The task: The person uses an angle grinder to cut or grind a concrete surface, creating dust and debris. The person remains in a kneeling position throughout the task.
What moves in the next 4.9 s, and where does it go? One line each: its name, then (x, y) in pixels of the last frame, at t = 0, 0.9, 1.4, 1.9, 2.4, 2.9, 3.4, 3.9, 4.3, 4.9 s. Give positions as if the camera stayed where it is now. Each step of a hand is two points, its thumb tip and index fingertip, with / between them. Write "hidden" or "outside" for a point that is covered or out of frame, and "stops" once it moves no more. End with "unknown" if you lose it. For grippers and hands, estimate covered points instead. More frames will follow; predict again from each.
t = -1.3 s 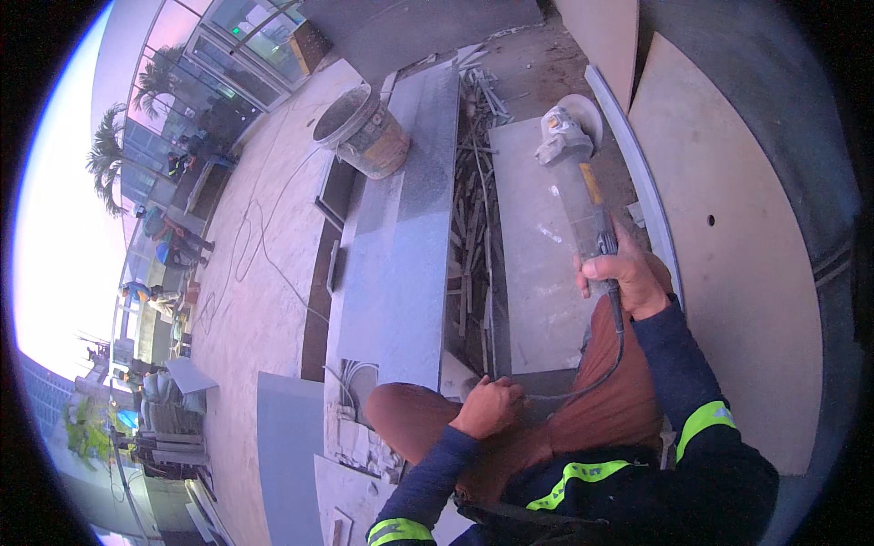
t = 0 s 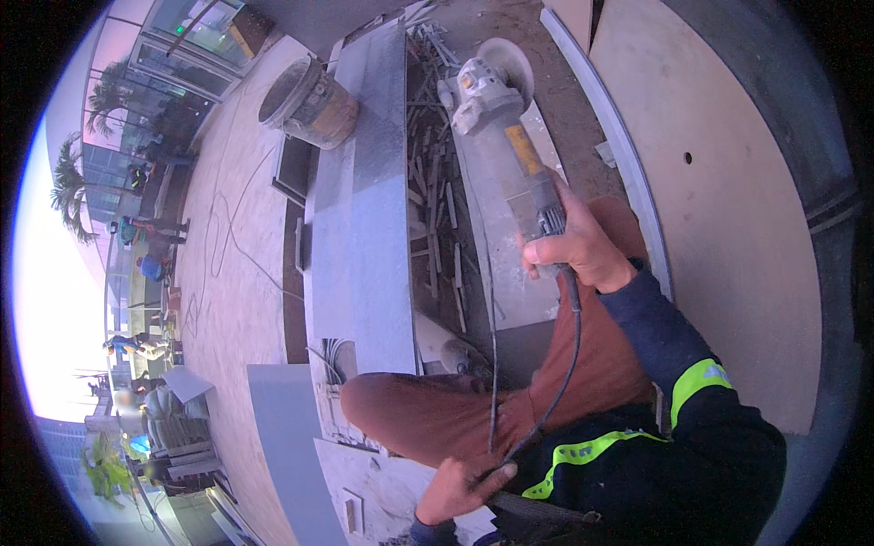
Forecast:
angle grinder: (508, 143) (402, 147) (396, 142) (393, 131) (394, 133) (391, 132) (391, 135) stops
black power cord: (492, 444) (535, 234) stops
left hand: (509, 472)/(507, 461) (394, 140)/(411, 153) (391, 140)/(394, 153) (390, 127)/(396, 139) (387, 129)/(396, 141) (386, 127)/(396, 139) (388, 126)/(396, 139) (387, 128)/(394, 141) (388, 130)/(397, 144) (386, 134)/(395, 149)
right hand: (536, 252)/(517, 180) (404, 200)/(419, 165) (381, 175)/(400, 158) (398, 137)/(397, 148) (395, 140)/(395, 147) (391, 139)/(396, 144) (394, 140)/(392, 148) (395, 141)/(393, 148) (396, 144)/(392, 151) (393, 149)/(393, 156)

